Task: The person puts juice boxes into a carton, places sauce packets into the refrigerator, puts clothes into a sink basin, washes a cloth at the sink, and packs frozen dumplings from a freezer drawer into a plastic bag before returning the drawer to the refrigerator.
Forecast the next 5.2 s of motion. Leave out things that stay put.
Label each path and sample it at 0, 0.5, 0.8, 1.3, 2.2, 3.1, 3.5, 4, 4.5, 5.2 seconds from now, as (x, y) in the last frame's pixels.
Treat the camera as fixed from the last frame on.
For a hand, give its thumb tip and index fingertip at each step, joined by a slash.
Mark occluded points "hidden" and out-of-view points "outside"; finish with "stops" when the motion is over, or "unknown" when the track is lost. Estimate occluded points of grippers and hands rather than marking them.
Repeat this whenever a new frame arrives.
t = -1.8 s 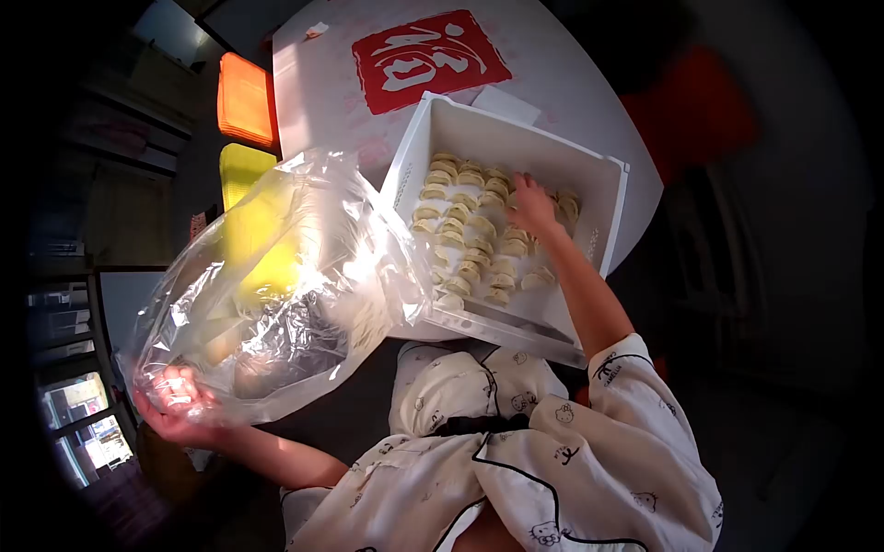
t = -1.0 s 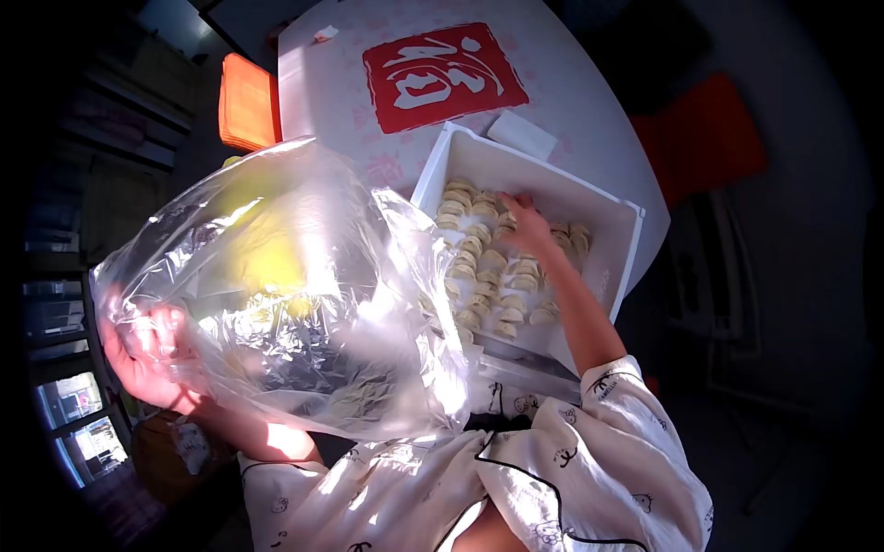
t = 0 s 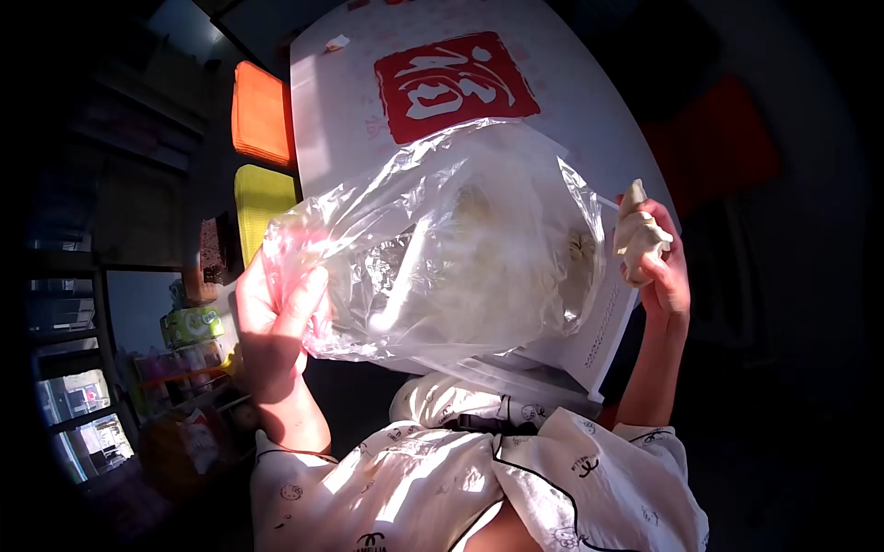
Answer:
clear plastic bag: (442, 248) (406, 308) (414, 339) (434, 317) (437, 321) (412, 364) (415, 360) (423, 345) (454, 343) (451, 334)
handful of frozen dumplings: (639, 235) (457, 263) (446, 325) (460, 317) (470, 317) (458, 327) (452, 332) (458, 322) (473, 334) hidden
handful of frozen dumplings: hidden hidden hidden hidden hidden hidden hidden hidden (528, 247) (472, 282)
left hand: (315, 272)/(308, 229) (298, 304)/(313, 312) (318, 334)/(322, 355) (334, 357)/(346, 366) (324, 329)/(339, 335) (300, 419)/(323, 421) (314, 418)/(346, 428) (310, 378)/(330, 361) (356, 335)/(389, 333) (297, 327)/(381, 279)
right hand: (638, 258)/(637, 214) (464, 281)/(452, 253) (458, 339)/(442, 312) (485, 243)/(486, 206) (492, 269)/(480, 259) (473, 369)/(458, 345) (459, 238)/(455, 209) (487, 263)/(489, 236) (522, 258)/(530, 239) (470, 292)/(469, 257)

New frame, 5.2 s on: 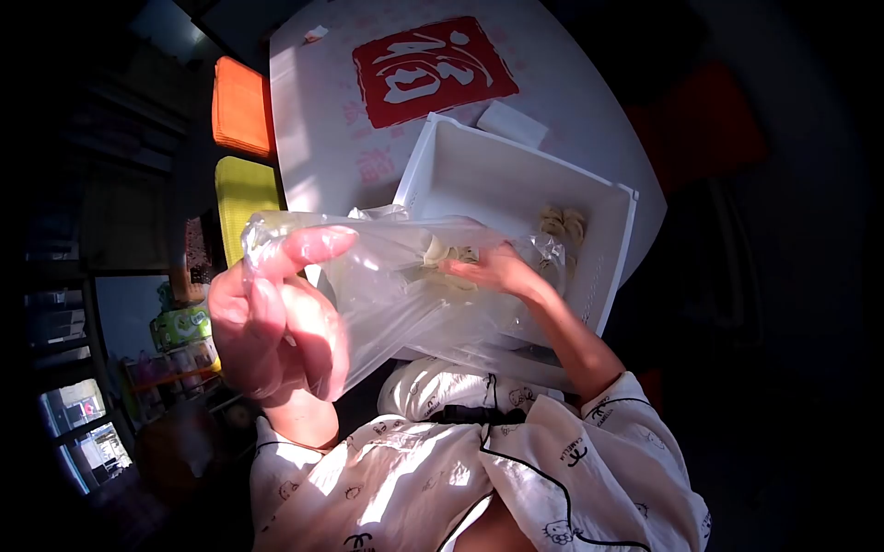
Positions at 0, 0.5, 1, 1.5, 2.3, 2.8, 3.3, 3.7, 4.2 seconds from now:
clear plastic bag: (407, 283) (462, 190) (466, 201) (475, 203) (476, 207) (469, 203) (469, 210) (460, 209) (450, 209)
handful of frozen dumplings: hidden (419, 255) (419, 255) (419, 255) (417, 265) (414, 266) (411, 281) (434, 285) (452, 195)
left hand: (242, 277)/(330, 224) (380, 148)/(406, 145) (393, 167)/(413, 170) (409, 163)/(427, 169) (387, 193)/(400, 184) (384, 187)/(399, 182) (386, 189)/(401, 184) (389, 202)/(401, 203) (380, 200)/(401, 186)
right hand: (448, 267)/(446, 232) (500, 221)/(488, 211) (466, 242)/(464, 235) (425, 250)/(427, 222) (422, 277)/(411, 235) (423, 284)/(416, 250) (429, 292)/(418, 276) (456, 299)/(439, 288) (452, 196)/(459, 174)

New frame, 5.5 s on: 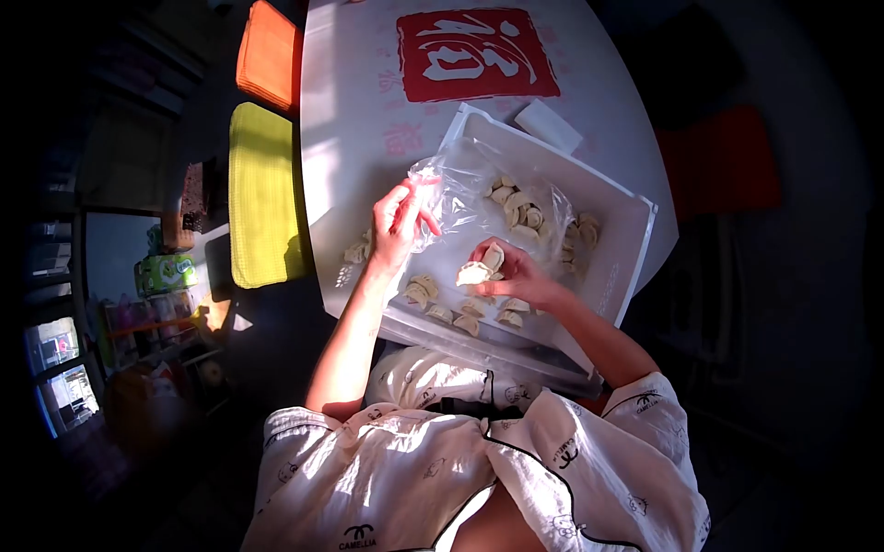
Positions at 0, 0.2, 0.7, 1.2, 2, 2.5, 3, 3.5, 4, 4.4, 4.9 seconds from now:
clear plastic bag: (500, 204) (496, 205) (495, 208) (496, 212) (501, 215) (494, 213) (483, 193) (506, 211) (496, 212) (496, 217) (490, 224)
handful of frozen dumplings: (482, 266) (504, 206) hidden hidden hidden hidden hidden hidden hidden hidden hidden
handful of frozen dumplings: (428, 297) (428, 297) (420, 293) (432, 310) (430, 310) (510, 219) hidden hidden hidden hidden hidden
handful of frozen dumplings: hidden hidden hidden hidden hidden (498, 278) (498, 278) (495, 287) (483, 298) (482, 222) hidden
left hand: (417, 186)/(437, 182) (422, 194)/(440, 188) (426, 189)/(438, 185) (427, 185)/(441, 177) (438, 200)/(447, 191) (427, 189)/(447, 191) (351, 155)/(378, 138) (452, 208)/(465, 199) (418, 193)/(435, 189) (413, 211)/(447, 193) (403, 224)/(423, 215)
right hand: (479, 288)/(476, 262) (500, 227)/(500, 200) (452, 323)/(417, 301) (449, 323)/(424, 308) (445, 324)/(428, 313) (502, 237)/(498, 218) (533, 200)/(520, 174) (503, 303)/(488, 271) (495, 311)/(473, 289) (482, 251)/(472, 220) (499, 331)/(475, 312)

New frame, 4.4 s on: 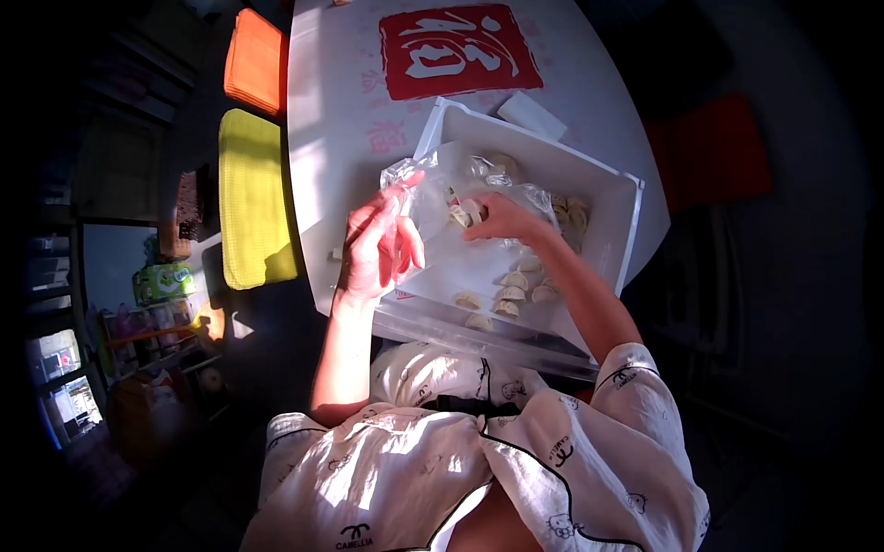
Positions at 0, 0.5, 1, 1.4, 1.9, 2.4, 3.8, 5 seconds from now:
handful of frozen dumplings: (474, 309) (476, 309) (484, 312) (507, 198) hidden hidden hidden hidden
handful of frozen dumplings: hidden hidden hidden hidden (574, 218) (574, 218) (550, 231) (544, 240)
left hand: (387, 198)/(421, 179) (381, 213)/(402, 204) (397, 214)/(412, 209) (380, 210)/(397, 204) (377, 208)/(393, 199) (373, 204)/(391, 196) (355, 176)/(368, 151) (396, 206)/(422, 190)
right hand: (466, 240)/(457, 211) (489, 321)/(463, 302) (494, 328)/(478, 318) (487, 207)/(489, 194) (512, 307)/(510, 272) (502, 308)/(508, 284) (542, 235)/(547, 199) (538, 264)/(533, 238)

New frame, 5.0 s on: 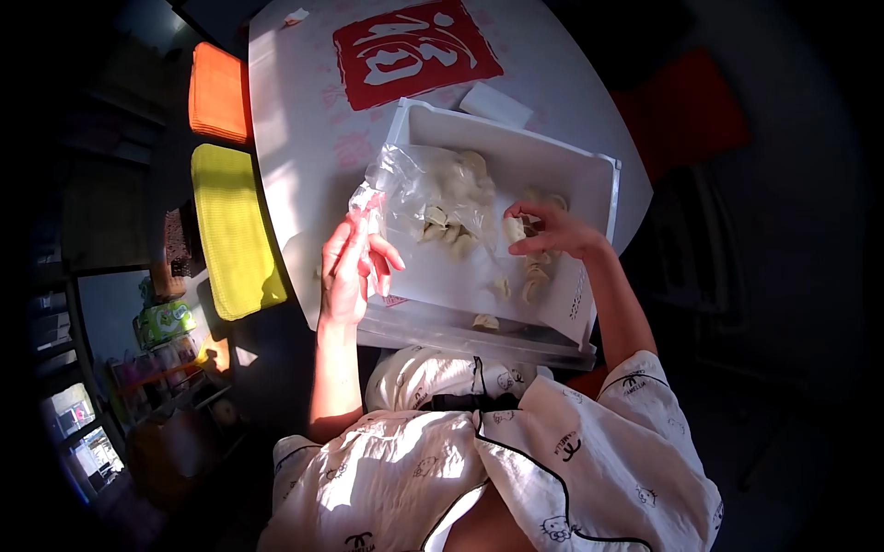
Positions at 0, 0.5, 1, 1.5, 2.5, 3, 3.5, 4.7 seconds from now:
clear plastic bag: (435, 200) (436, 229) (426, 222) (429, 216) (418, 218) (425, 228) (445, 200) (436, 204)
handful of frozen dumplings: (518, 229) (445, 220) hidden hidden hidden hidden hidden hidden
handful of frozen dumplings: hidden hidden (546, 244) (537, 232) (482, 305) (462, 186) hidden hidden
handful of frozen dumplings: hidden hidden hidden hidden hidden (475, 295) (475, 295) (433, 227)
left hand: (358, 220)/(382, 200) (319, 240)/(341, 196) (290, 222)/(303, 197) (317, 224)/(326, 198) (332, 225)/(353, 201) (308, 230)/(345, 204) (342, 215)/(368, 192) (330, 237)/(351, 218)
right hand: (515, 254)/(507, 229) (432, 209)/(433, 193) (537, 189)/(533, 179) (525, 229)/(532, 215) (480, 322)/(470, 306) (451, 192)/(449, 173) (502, 274)/(505, 269) (435, 245)/(427, 223)

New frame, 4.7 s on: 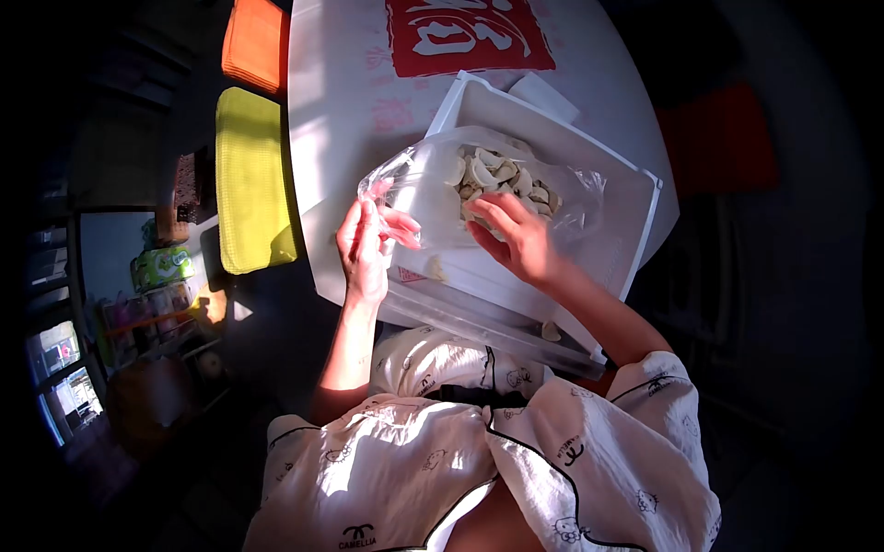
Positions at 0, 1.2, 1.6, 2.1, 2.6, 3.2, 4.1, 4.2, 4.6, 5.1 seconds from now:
clear plastic bag: (486, 186) (499, 192) (484, 208) (517, 254) (531, 254) (517, 245) (517, 253) stops
handful of frozen dumplings: (550, 331) (514, 218) hidden hidden hidden hidden hidden hidden hidden hidden
left hand: (366, 202)/(391, 185) (407, 217)/(419, 218) (430, 303)/(423, 302) (426, 230)/(452, 200) (542, 244)/(540, 212) (520, 225)/(524, 222) (509, 207)/(505, 239) (504, 207)/(496, 243) (514, 233)/(530, 213) (495, 222)/(505, 190)
right hand: (475, 229)/(473, 205) (498, 246)/(504, 221) (604, 215)/(620, 219) (638, 266)/(646, 269) (561, 268)/(549, 257) (534, 300)/(538, 261) (506, 261)/(505, 261) (523, 254)/(516, 263) (534, 228)/(528, 205) (551, 221)/(547, 208)

